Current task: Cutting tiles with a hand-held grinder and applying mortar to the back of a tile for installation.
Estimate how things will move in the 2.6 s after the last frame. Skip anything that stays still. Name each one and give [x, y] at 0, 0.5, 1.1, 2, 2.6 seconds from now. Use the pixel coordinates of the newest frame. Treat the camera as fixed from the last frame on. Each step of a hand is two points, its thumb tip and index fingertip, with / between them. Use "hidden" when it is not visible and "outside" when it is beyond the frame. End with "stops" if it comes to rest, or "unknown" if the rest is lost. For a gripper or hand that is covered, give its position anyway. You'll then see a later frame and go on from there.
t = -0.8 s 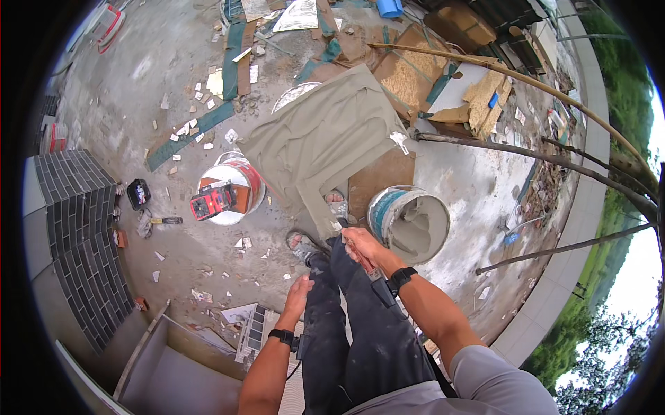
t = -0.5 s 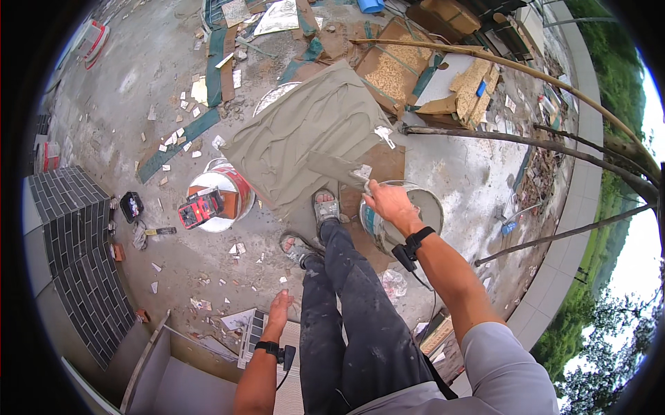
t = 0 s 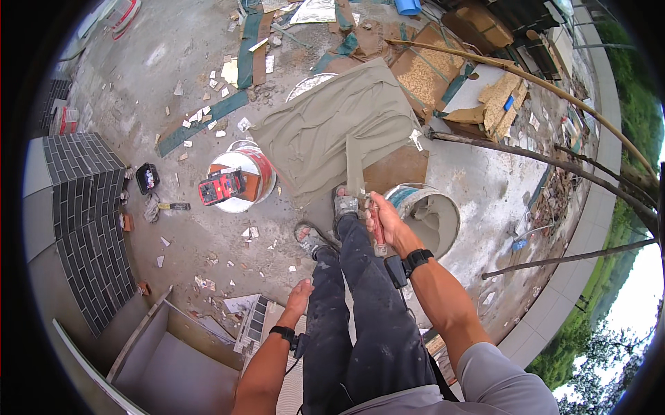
mortar-covered rectangular trowel: [355, 172] [391, 174] [328, 207] [314, 167] [304, 153]
left hand: [306, 279]/[308, 280] [307, 276]/[312, 276] [304, 282]/[305, 282] [302, 287]/[306, 287] [305, 295]/[310, 294]
right hand: [372, 192]/[368, 205] [397, 195]/[398, 205] [349, 231]/[355, 235] [337, 182]/[349, 178] [323, 168]/[336, 159]

